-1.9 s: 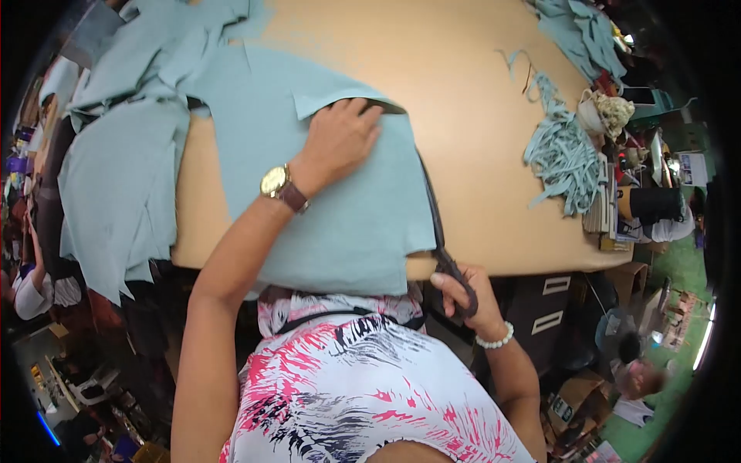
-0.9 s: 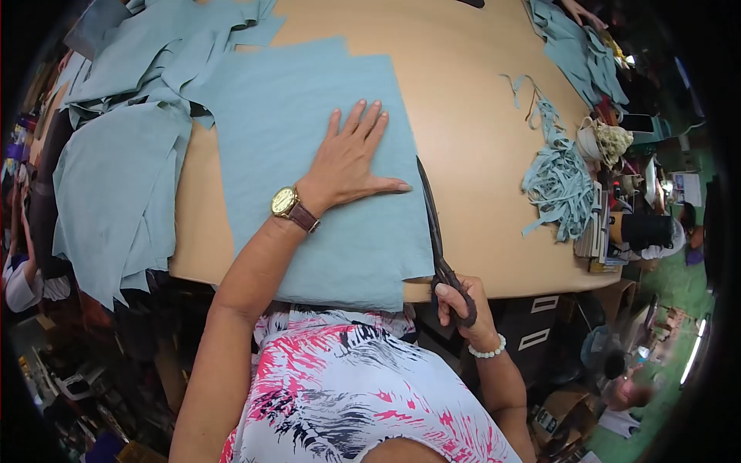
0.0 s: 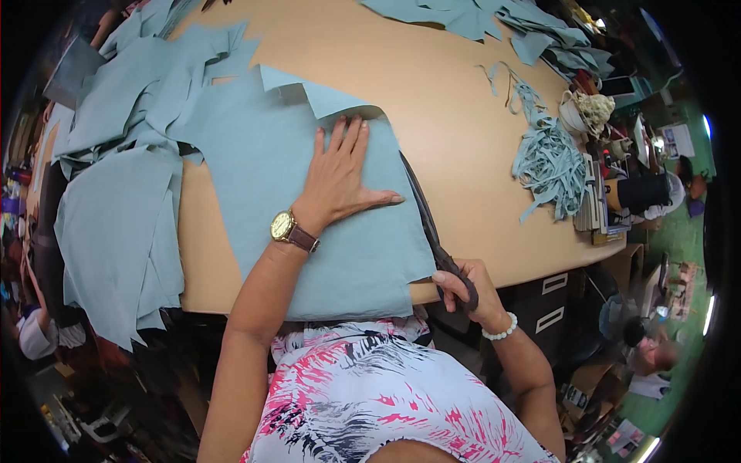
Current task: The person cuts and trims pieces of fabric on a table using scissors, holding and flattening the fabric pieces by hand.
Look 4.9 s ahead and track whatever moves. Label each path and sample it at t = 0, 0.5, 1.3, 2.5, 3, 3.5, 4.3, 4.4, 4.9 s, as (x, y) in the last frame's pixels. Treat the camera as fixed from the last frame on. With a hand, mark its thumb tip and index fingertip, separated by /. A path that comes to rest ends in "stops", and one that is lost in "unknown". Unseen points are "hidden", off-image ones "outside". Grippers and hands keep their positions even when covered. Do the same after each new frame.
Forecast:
large black scissors: (437, 244) (433, 235) (428, 222) (417, 191) (413, 184) (410, 181) (400, 170) stops
light blue notched fabric panel: (313, 197) (312, 188) hidden hidden hidden (306, 187) stops
right hand: (431, 275)/(442, 289) (429, 265)/(446, 282) (425, 248)/(438, 265) (413, 208)/(430, 234) (411, 201)/(428, 226) (405, 200)/(425, 221) (398, 186)/(417, 208) (395, 179)/(413, 202) (396, 178)/(413, 203)

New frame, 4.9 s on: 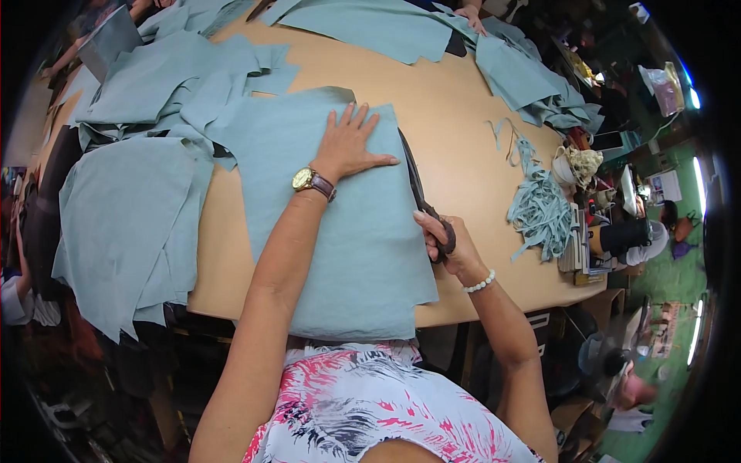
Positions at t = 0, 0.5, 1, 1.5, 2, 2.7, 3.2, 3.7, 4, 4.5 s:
large black scissors: (421, 203) (421, 193) (422, 189) (418, 178) (417, 171) (429, 171) (450, 168) (454, 178) (440, 197) (436, 227)
light blue notched fabric panel: (329, 206) (330, 206) (332, 207) (332, 207) (332, 207) (332, 207) (330, 205) (339, 206) (359, 208) (365, 214)
right hand: (417, 212)/(427, 235) (416, 204)/(428, 224) (415, 198)/(430, 219) (413, 187)/(427, 209) (412, 180)/(426, 202) (419, 186)/(435, 203) (443, 188)/(461, 206) (452, 197)/(452, 212) (441, 239)/(431, 230) (424, 269)/(412, 238)

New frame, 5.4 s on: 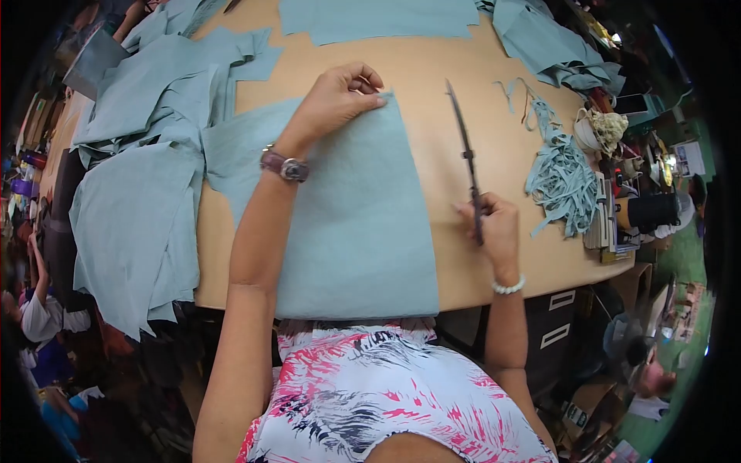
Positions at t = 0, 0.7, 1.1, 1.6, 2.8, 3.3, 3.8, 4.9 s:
large black scissors: (470, 166) (489, 161) stops
light blue notched fabric panel: (338, 199) (312, 213) (321, 218) (323, 219) (241, 65) (153, 73) stops
light blue L-shaped fabric panel: (134, 227) (134, 227) (134, 227) (134, 227) (134, 227) (134, 227) (122, 240) (137, 135)
left hand: (380, 102)/(377, 93) (339, 259)/(332, 234) (334, 253)/(330, 247) (332, 253)/(331, 246) unknown
right hand: (455, 205)/(467, 215) (421, 182)/(429, 182) (603, 127)/(605, 128) (482, 81)/(494, 67) (414, 271)/(439, 238) (407, 271)/(428, 240) (393, 272)/(406, 241) unknown

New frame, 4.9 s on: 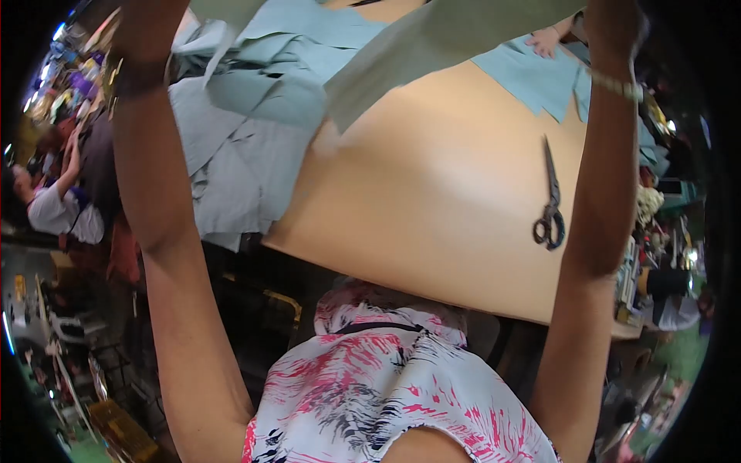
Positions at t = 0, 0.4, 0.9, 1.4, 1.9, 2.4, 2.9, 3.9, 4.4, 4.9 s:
large black scissors: (553, 199) (553, 199) (553, 199) (553, 199) (553, 199) (553, 199) (553, 199) (554, 217) (522, 324) (516, 311)
light blue L-shaped fabric panel: (423, 41) (407, 169) (419, 197) (417, 204) (433, 190) (421, 183) (412, 185) (402, 191) (413, 193) (419, 196)

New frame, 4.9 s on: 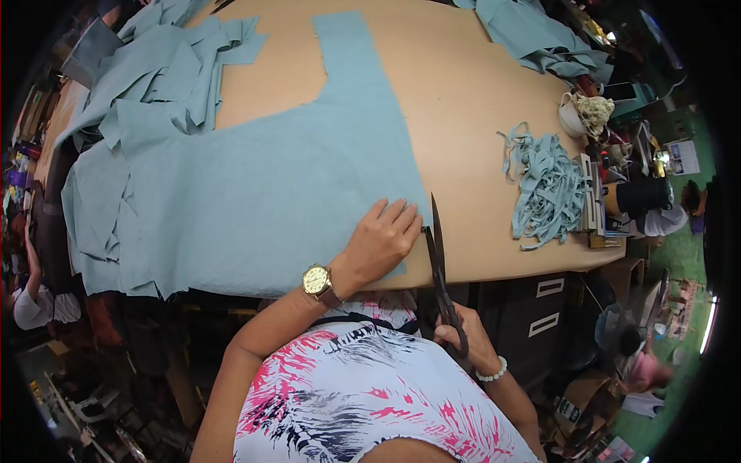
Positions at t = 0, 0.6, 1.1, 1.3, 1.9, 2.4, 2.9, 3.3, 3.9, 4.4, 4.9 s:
large black scissors: (440, 281) (438, 278) (437, 283) (437, 286) (437, 280) (434, 280) (433, 281) (431, 284) (429, 277) stops
light blue L-shaped fabric panel: (284, 191) (283, 195) (284, 196) (285, 196) (287, 201) (286, 203) (287, 204) (288, 205) (291, 206) stops
right hand: (431, 331)/(442, 329) (428, 325)/(440, 326) (427, 328)/(441, 331) (427, 329)/(443, 334) (433, 320)/(438, 325) (435, 318)/(435, 323) (436, 319)/(436, 324) (429, 322)/(434, 326) (431, 315)/(431, 322) (426, 310)/(426, 320) (418, 314)/(420, 321)

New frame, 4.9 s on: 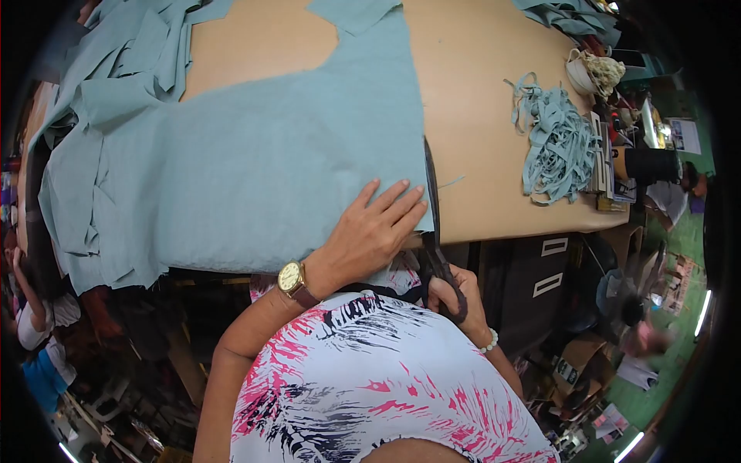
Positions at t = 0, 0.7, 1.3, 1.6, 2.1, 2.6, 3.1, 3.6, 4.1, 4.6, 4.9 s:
large black scissors: (433, 241) (432, 231) (433, 235) (431, 220) (428, 221) (430, 211) (428, 203) (428, 212) (434, 196) stops
light blue L-shaped fabric panel: (281, 166) (285, 170) (285, 172) (283, 174) (281, 176) (280, 180) stops
left hand: (406, 231)/(419, 205) (393, 248)/(418, 224) (394, 250)/(418, 226) (391, 258)/(417, 233) (393, 266)/(411, 240) (385, 269)/(411, 246) unknown
right hand: (427, 280)/(428, 287) (430, 261)/(428, 278) (427, 266)/(425, 280) (430, 249)/(425, 264) (423, 245)/(415, 260) (433, 237)/(426, 258) (435, 224)/(426, 245) (426, 231)/(422, 251) (441, 216)/(433, 239) (438, 211)/(428, 233) (438, 208)/(428, 230)

